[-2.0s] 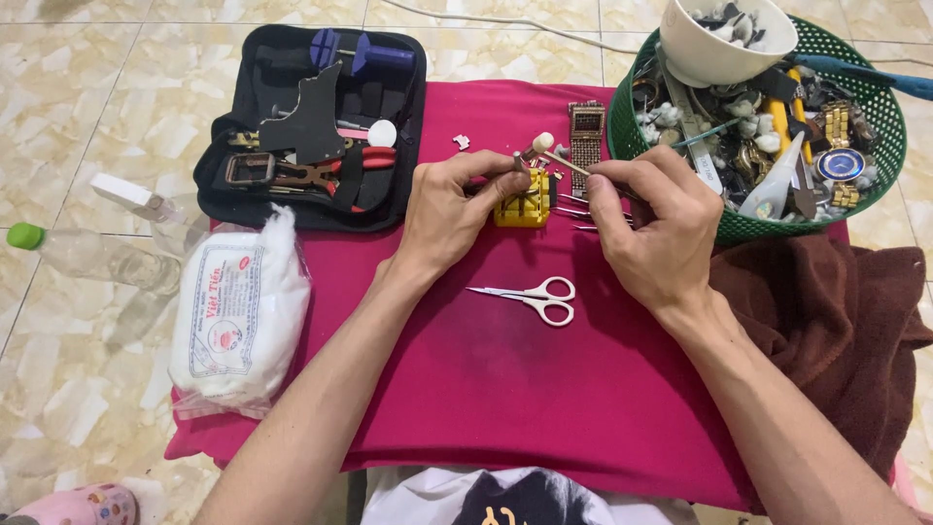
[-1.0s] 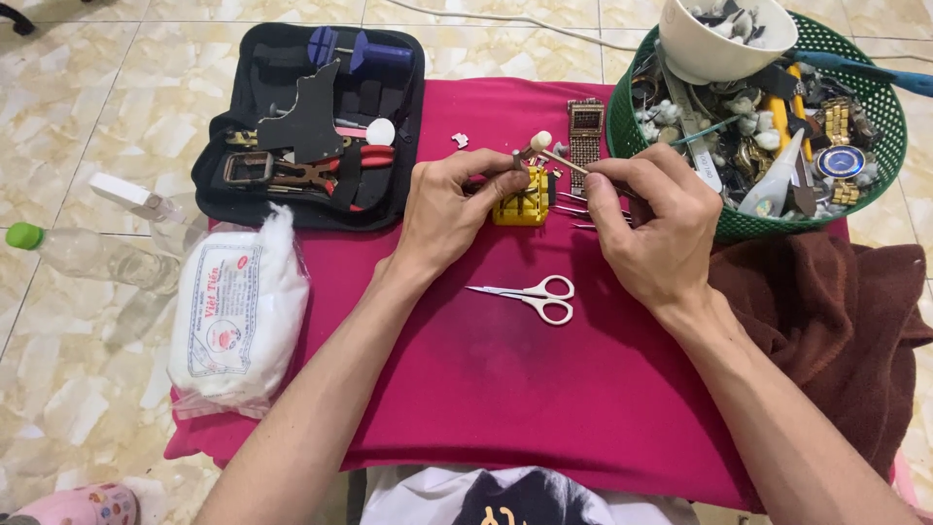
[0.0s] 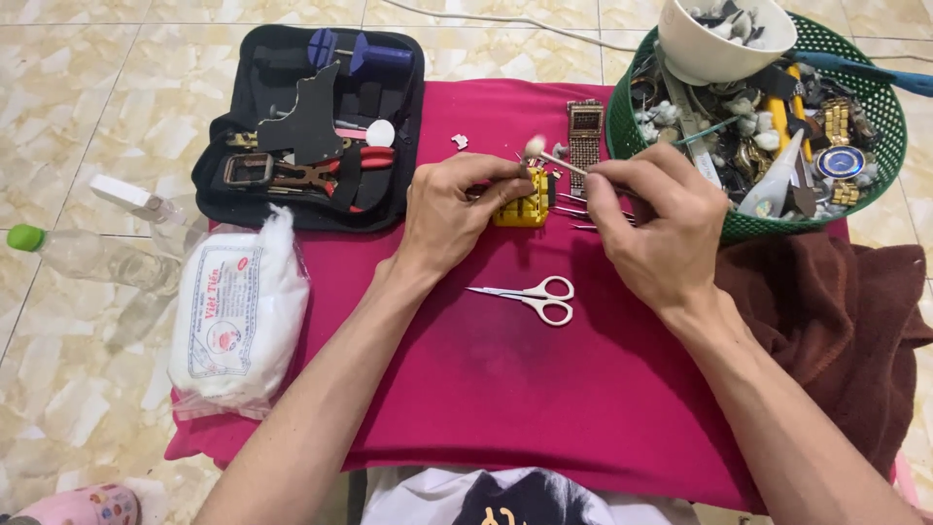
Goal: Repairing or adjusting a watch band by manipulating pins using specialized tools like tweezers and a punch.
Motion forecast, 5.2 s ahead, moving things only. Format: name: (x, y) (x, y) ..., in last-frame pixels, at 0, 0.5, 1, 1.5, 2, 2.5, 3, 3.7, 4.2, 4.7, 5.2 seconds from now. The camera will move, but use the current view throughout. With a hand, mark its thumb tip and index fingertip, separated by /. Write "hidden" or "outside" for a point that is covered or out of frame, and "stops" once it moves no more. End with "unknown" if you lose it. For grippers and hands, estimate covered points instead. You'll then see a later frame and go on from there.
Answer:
small watchmaker's hammer: (561, 162) (591, 145) (561, 160) (542, 162) (535, 147) stops
metal pin punch: (523, 169) (525, 171) (524, 171) (487, 134) (482, 137) (481, 166) hidden hidden hidden hidden hidden
metal watch band segment: (522, 193) (522, 193) (522, 193) (522, 193) (508, 188) (529, 163) (525, 166) (527, 169) (529, 164) (527, 171) (526, 175)
left hand: (525, 186)/(526, 179) (524, 186)/(524, 181) (526, 186)/(524, 180) (504, 152)/(504, 134) (475, 150)/(484, 139) (520, 168)/(521, 156) (514, 164)/(516, 168) (517, 176)/(517, 173) (518, 169)/(520, 168) (516, 175)/(519, 179) (515, 174)/(520, 184)
right hand: (599, 171)/(592, 170) (625, 158)/(617, 153) (598, 168)/(591, 169) (587, 174)/(569, 166) (527, 181)/(523, 173) (545, 152)/(534, 148) (543, 160)/(526, 152) (537, 168)/(527, 155) (545, 161)/(536, 149) (540, 167)/(532, 158) (534, 168)/(526, 162)

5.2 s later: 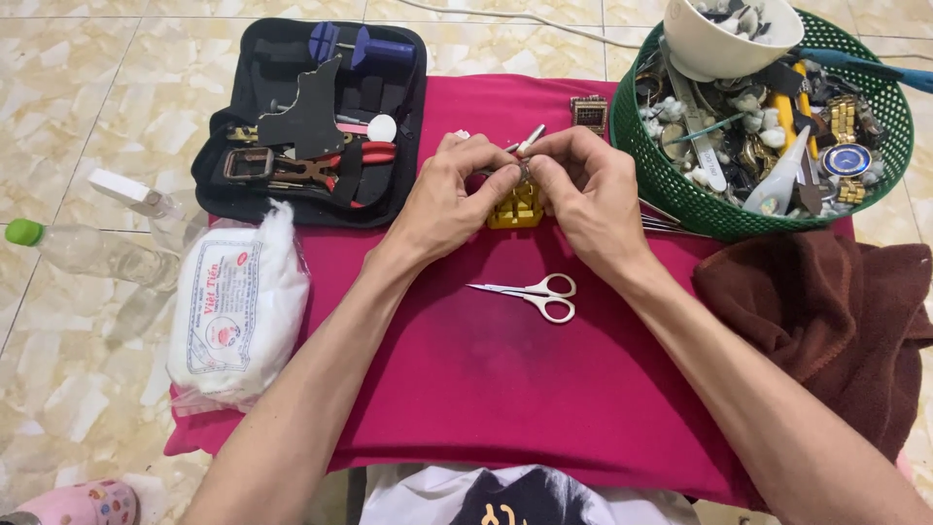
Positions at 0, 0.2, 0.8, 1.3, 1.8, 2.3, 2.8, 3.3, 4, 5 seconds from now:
metal pin punch: hidden hidden hidden hidden hidden (504, 150) (504, 150) (499, 153) (494, 110) (505, 154)
yellow watch band holder block: (516, 206) (516, 206) (516, 206) (516, 206) (516, 206) (516, 206) (506, 204) (508, 203) (507, 199) (497, 208)
metal watch band segment: (525, 169) (526, 170) (527, 169) (529, 172) (524, 168) (512, 188) (505, 195) stops
left hand: (514, 168)/(519, 178) (516, 171)/(521, 181) (519, 170)/(525, 170) (524, 169)/(525, 173) (519, 170)/(517, 163) (493, 185)/(503, 179) (482, 193)/(495, 183) (476, 162)/(481, 146) (491, 131)/(491, 88) (512, 175)/(511, 160)
right hand: (533, 163)/(525, 156) (536, 164)/(525, 156) (530, 155)/(524, 160) (536, 153)/(530, 158) (537, 157)/(521, 151) (530, 189)/(521, 183) (520, 194)/(514, 185) (525, 194)/(521, 190) stops

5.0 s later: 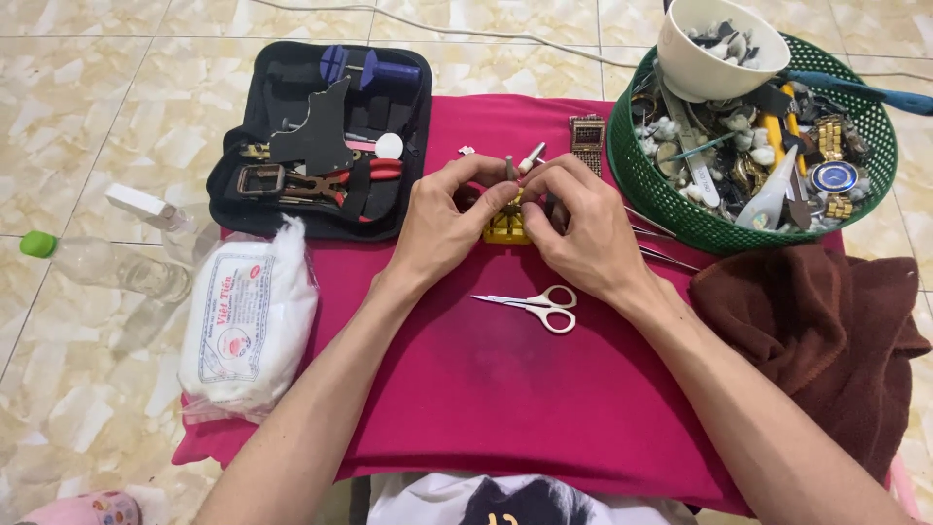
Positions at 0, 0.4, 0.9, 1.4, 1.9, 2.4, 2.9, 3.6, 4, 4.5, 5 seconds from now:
small watchmaker's hammer: (538, 159) (538, 159) (538, 159) (538, 159) (538, 159) (538, 159) (538, 159) (538, 159) (538, 159) (538, 159) (555, 170)
right hand: (529, 205)/(528, 204) (530, 205)/(529, 201) (534, 200)/(532, 198) (532, 199)/(533, 199) (532, 204)/(532, 202) (534, 204)/(534, 202) (533, 204)/(534, 201) (533, 204)/(533, 202) (533, 205)/(533, 203) (538, 202)/(535, 200) (578, 185)/(576, 175)

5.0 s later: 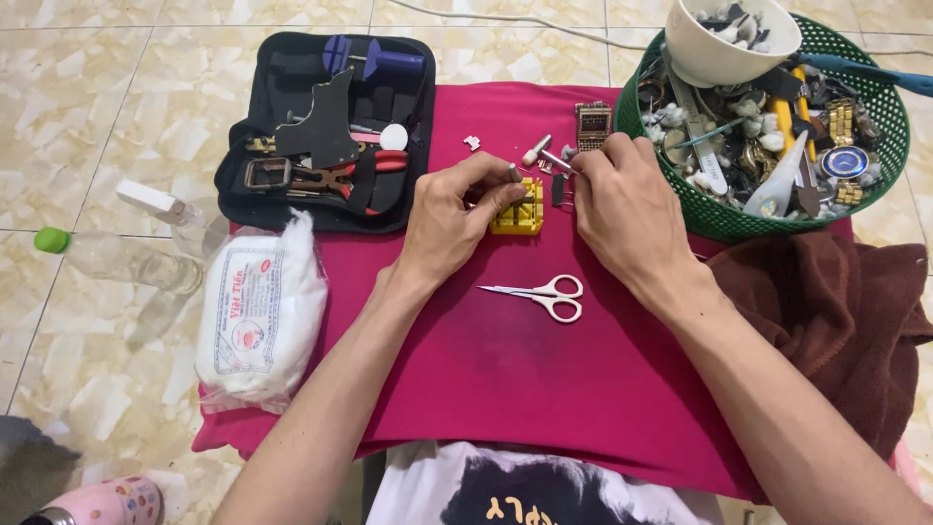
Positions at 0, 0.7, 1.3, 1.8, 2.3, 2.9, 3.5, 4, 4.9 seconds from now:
right hand: (582, 175)/(580, 166) (599, 185)/(591, 166) (603, 185)/(587, 169) (607, 185)/(591, 170) (603, 182)/(590, 171) stops

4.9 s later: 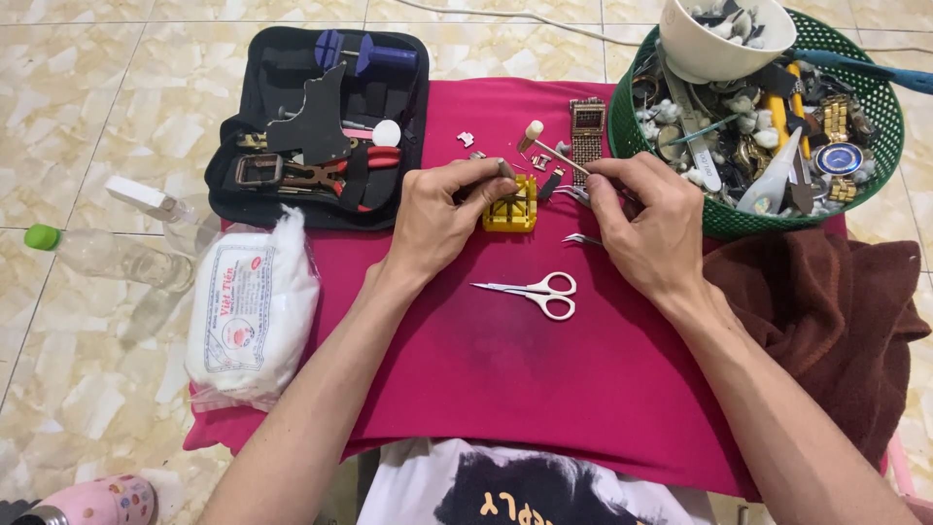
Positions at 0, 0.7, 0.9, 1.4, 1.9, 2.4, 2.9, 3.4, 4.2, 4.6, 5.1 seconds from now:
small watchmaker's hammer: (560, 156) (558, 158) (559, 160) (570, 153) (559, 158) (564, 156) (572, 151) (564, 156) (557, 159) (538, 171) (539, 171)
right hand: (599, 173)/(585, 167) (602, 173)/(588, 166) (601, 172)/(589, 168) (613, 166)/(597, 162) (602, 171)/(595, 169) (606, 168)/(597, 167) (610, 164)/(600, 167) (601, 173)/(589, 170) (595, 174)/(580, 163) (582, 192)/(536, 191) (578, 192)/(532, 190)

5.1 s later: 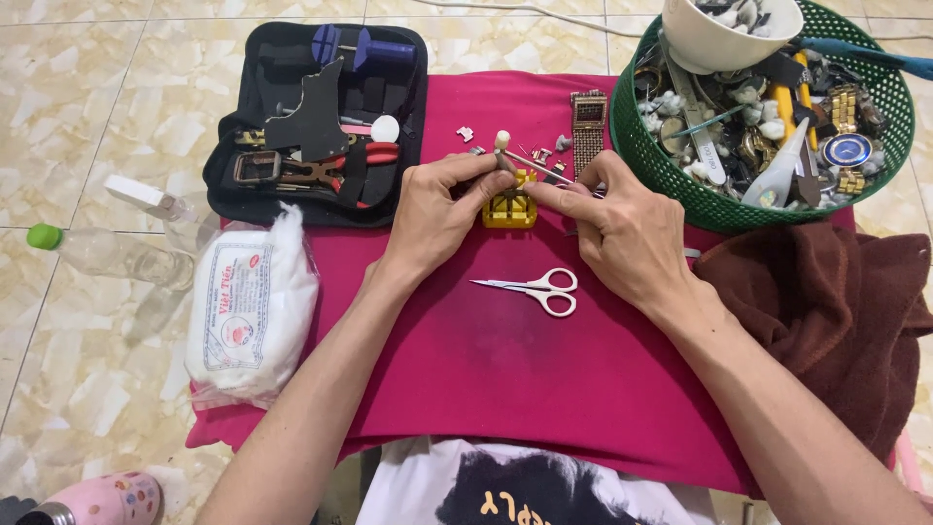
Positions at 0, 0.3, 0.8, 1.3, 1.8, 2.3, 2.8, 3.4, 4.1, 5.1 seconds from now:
small watchmaker's hammer: (536, 166) (537, 166) (535, 166) (529, 162) (566, 145) (580, 129) (561, 149) (557, 151) (566, 142) (551, 153)
right hand: (576, 187)/(530, 186) (575, 187)/(528, 185) (576, 188)/(529, 186) (581, 187)/(538, 155) (607, 159)/(593, 167) (614, 144)/(598, 146) (606, 157)/(593, 167) (613, 151)/(601, 167) (602, 160)/(587, 165) (590, 167)/(577, 167)

